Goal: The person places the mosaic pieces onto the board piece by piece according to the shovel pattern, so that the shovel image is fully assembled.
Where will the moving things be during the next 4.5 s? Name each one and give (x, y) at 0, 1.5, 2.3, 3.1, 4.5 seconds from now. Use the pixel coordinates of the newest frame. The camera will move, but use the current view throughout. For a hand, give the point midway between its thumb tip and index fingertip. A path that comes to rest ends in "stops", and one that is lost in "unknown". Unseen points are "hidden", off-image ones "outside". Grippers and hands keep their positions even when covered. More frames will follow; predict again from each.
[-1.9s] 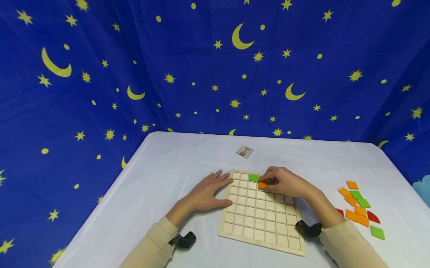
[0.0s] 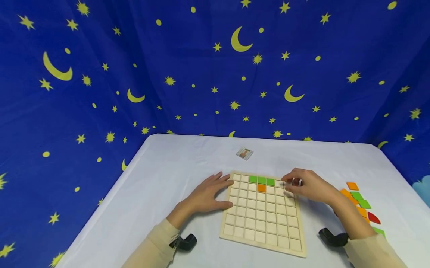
orange square tile: (345, 193) (345, 193) (343, 193) (330, 192) (285, 188)
right hand: (282, 186) (334, 190) (338, 196) (326, 194) (281, 189)

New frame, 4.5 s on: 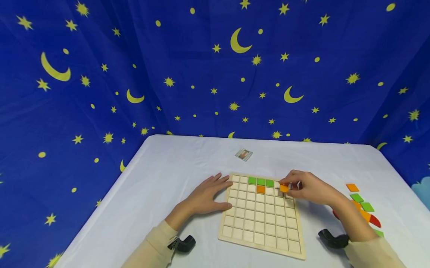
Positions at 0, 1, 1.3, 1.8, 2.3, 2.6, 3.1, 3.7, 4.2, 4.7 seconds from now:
orange square tile: (284, 188) (267, 191) (263, 195) (260, 197) stops
right hand: (281, 190) (264, 192) (260, 195) (258, 198) (258, 198) (259, 197) (271, 192) (288, 188) (305, 181) (323, 180)

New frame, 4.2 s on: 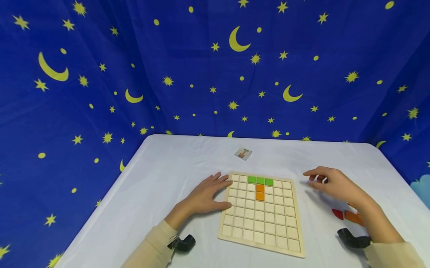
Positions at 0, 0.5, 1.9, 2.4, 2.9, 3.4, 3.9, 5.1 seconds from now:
orange square tile: hidden hidden (351, 184) (347, 185) (337, 183) (322, 183) (308, 185) (275, 198)
right hand: (305, 180) (322, 179) (348, 185) (343, 187) (333, 185) (320, 184) (306, 186) (273, 199)

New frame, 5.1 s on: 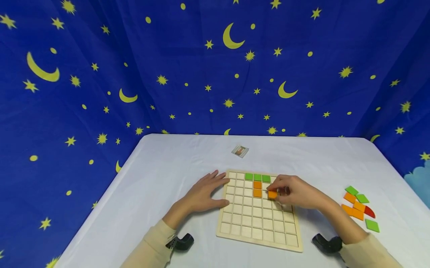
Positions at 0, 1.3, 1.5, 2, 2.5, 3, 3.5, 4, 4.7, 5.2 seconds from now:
orange square tile: (272, 194) (257, 202) stops
right hand: (270, 195) (254, 203) (254, 203) (254, 204) (255, 204) (265, 195) (293, 193) (335, 193) (344, 200) (343, 201)

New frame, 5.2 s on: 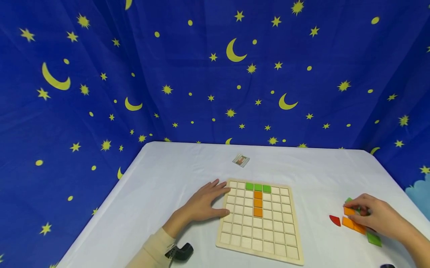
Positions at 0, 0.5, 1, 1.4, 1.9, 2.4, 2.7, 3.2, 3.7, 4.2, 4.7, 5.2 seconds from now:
orange square tile: (349, 211) (341, 206) (323, 207) (313, 208) (301, 210) (287, 213) (279, 214) (267, 217) (261, 221) (259, 221) stops
right hand: (344, 212) (335, 210) (317, 208) (309, 209) (298, 211) (283, 214) (275, 216) (263, 220) (256, 224) stops

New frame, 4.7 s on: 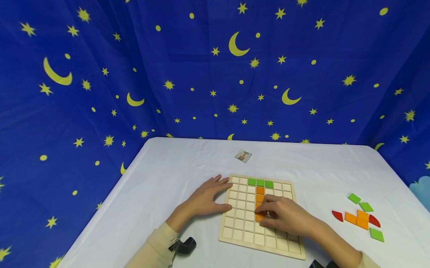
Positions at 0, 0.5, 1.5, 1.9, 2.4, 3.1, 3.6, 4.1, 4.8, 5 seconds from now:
orange square tile: (350, 217) (350, 217) (350, 217) (350, 217) hidden hidden (350, 219) (344, 213) (314, 208) (306, 208)
right hand: (255, 220) (258, 220) (260, 217) (273, 215) (298, 210) (338, 212) (347, 221) (339, 215) (312, 209) (303, 208)

